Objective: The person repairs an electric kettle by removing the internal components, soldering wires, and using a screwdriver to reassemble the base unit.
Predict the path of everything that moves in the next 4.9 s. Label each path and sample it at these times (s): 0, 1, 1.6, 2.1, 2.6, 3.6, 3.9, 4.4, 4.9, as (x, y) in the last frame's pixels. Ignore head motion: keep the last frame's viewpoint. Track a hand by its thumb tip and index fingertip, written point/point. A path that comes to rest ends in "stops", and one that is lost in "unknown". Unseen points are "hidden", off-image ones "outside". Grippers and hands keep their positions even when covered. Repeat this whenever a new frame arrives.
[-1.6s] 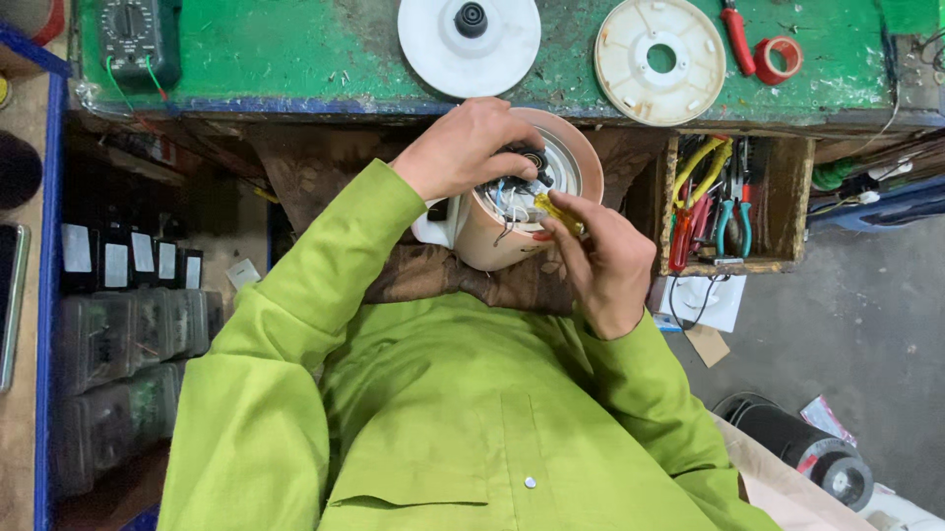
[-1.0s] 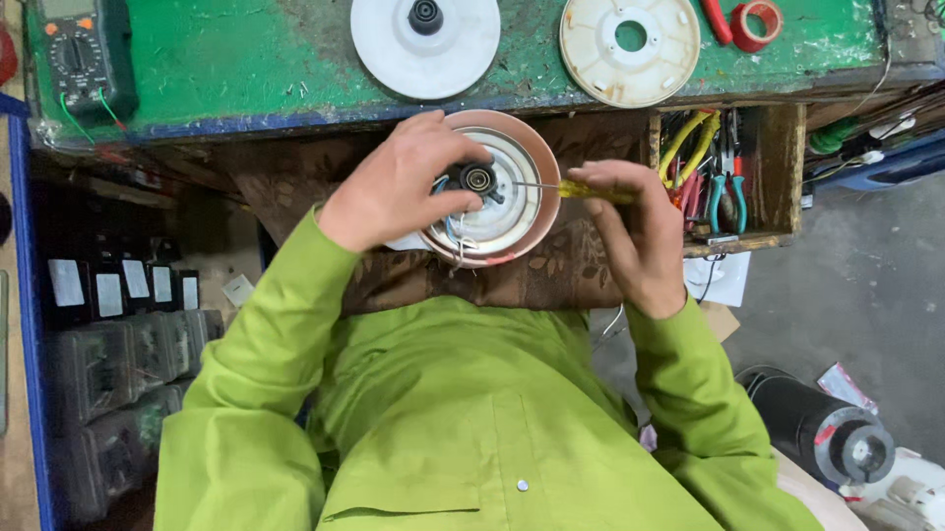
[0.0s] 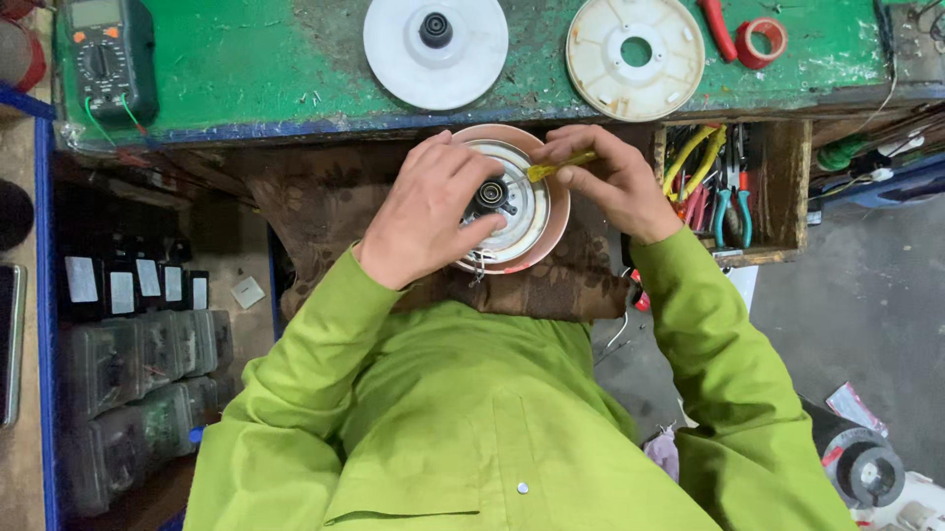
black kettle thermostat connector: (492, 193) (493, 192) (494, 166) (453, 155) (417, 169) (425, 184) (427, 188) (430, 190) (437, 190)
yellow screwdriver: (549, 168) (524, 172) (545, 159) (579, 134) (551, 56) (547, 63) stops
left hand: (501, 224)/(502, 169) (507, 218)/(494, 170) (513, 180)/(494, 149) (471, 182)/(452, 101) (425, 193)/(404, 135) (429, 201)/(412, 159) (430, 205)/(422, 163) (438, 205)/(417, 165) (441, 209)/(422, 160)
right hand: (551, 173)/(549, 157) (538, 171)/(528, 164) (553, 165)/(538, 151) (592, 141)/(596, 120) (568, 99)/(550, 73) (454, 178)/(456, 175) (442, 178)/(456, 181) (453, 184)/(449, 182) (454, 187)/(463, 182)

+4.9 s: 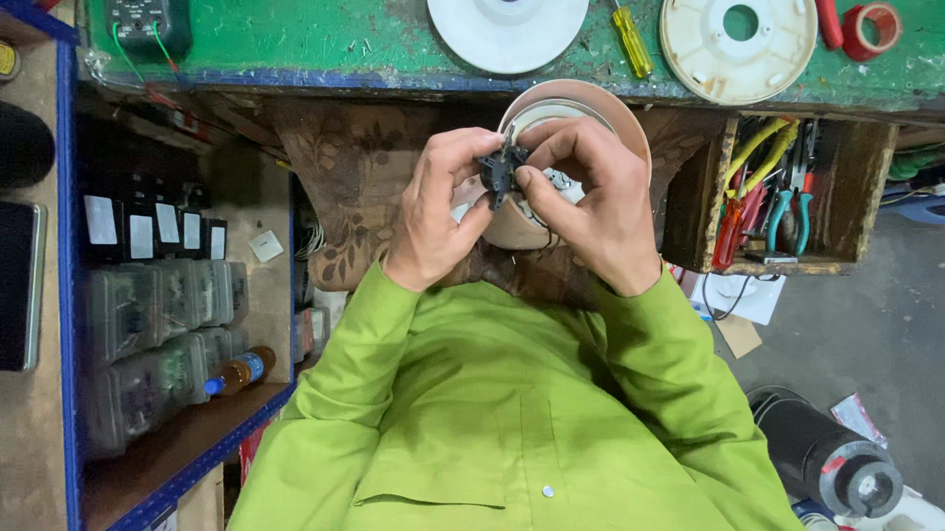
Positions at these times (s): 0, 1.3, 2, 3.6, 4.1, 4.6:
black kettle thermostat connector: (501, 170) (519, 182) (510, 186) (519, 185) (517, 188) (511, 189)
left hand: (497, 189)/(489, 135) (505, 201)/(514, 151) (516, 201)/(485, 171) (525, 209)/(486, 179) (520, 215)/(484, 185) (517, 215)/(478, 180)
right hand: (523, 170)/(533, 164) (540, 164)/(557, 160) (538, 189)/(543, 150) unknown

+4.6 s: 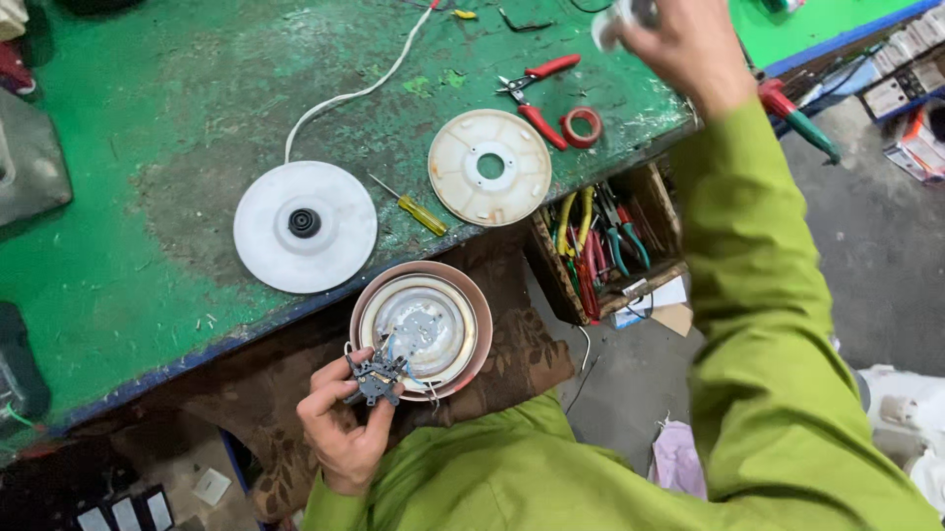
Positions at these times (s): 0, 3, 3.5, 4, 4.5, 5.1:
black kettle thermostat connector: (380, 376) (381, 352) (376, 358) stops
white solder wire spool: (620, 22) (564, 84) stops
dark green screwdriver: hidden hidden (492, 359) (456, 360) (459, 363) (433, 360)
left hand: (396, 391)/(346, 389) (400, 356)/(362, 357) (390, 372)/(353, 374) stops

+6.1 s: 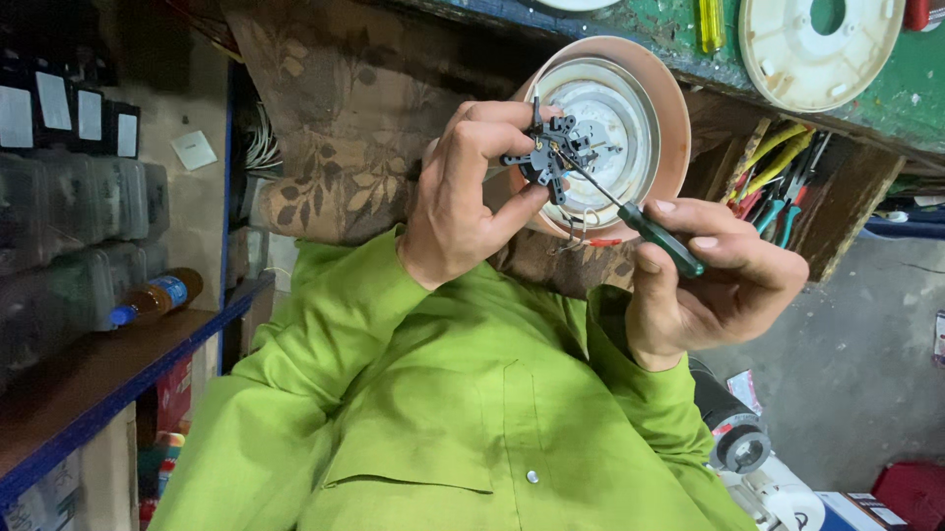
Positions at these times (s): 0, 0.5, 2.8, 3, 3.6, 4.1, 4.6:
black kettle thermostat connector: (548, 152) (549, 151) (527, 153) (532, 157) (545, 155) stops
left hand: (548, 181)/(521, 149) (547, 180)/(520, 148) (537, 187)/(498, 141) (542, 188)/(505, 144) (553, 188)/(516, 140) stops
right hand: (648, 250)/(715, 253) (635, 242)/(697, 241) unknown

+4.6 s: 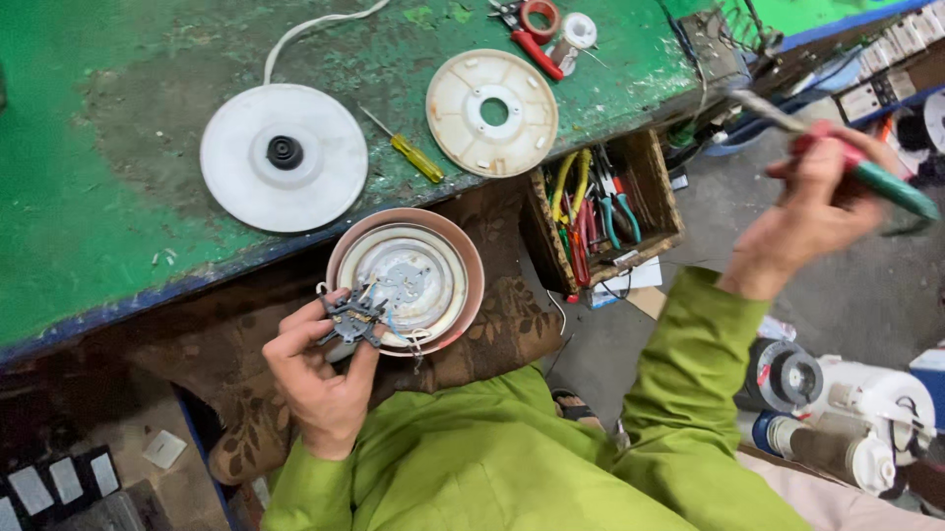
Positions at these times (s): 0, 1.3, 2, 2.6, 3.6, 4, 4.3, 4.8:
red and green soldering iron: (834, 148) (700, 109) (693, 108) (698, 122) (447, 313) (445, 313) stops
right hand: (829, 137)/(838, 136) (698, 105)/(708, 101) (694, 104)/(702, 101) (734, 110)/(719, 128) (464, 285)/(491, 263) (461, 295)/(488, 261) stops

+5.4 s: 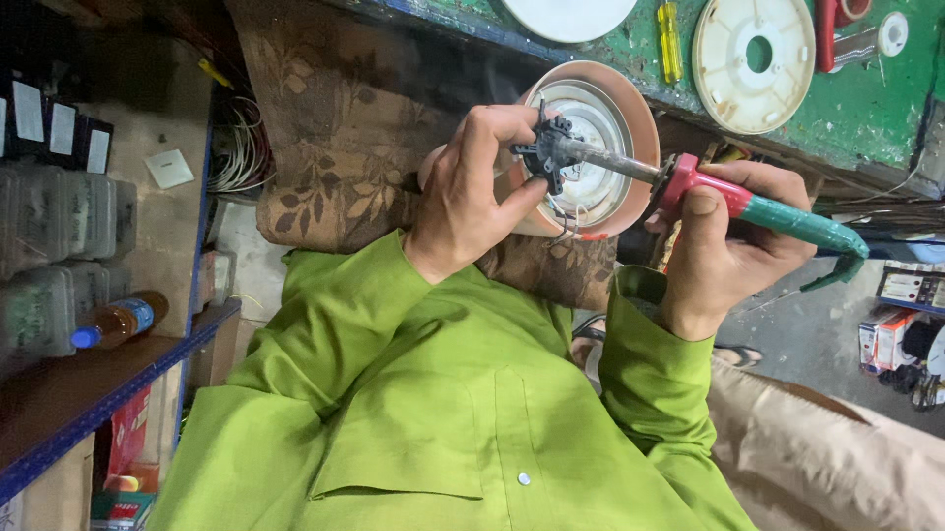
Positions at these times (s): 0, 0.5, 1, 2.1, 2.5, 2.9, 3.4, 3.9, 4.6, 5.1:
red and green soldering iron: (713, 193) (717, 194) (710, 194) (716, 200) (710, 203) (703, 202) (708, 206) (697, 203) (709, 210) (891, 236)
right hand: (705, 186)/(722, 177) (715, 190)/(727, 182) (702, 191)/(723, 181) (713, 205)/(733, 186) (699, 206)/(726, 191) (687, 202)/(711, 188) (701, 211)/(729, 190) (684, 209)/(712, 189) (703, 216)/(727, 197) (912, 238)/(904, 236)

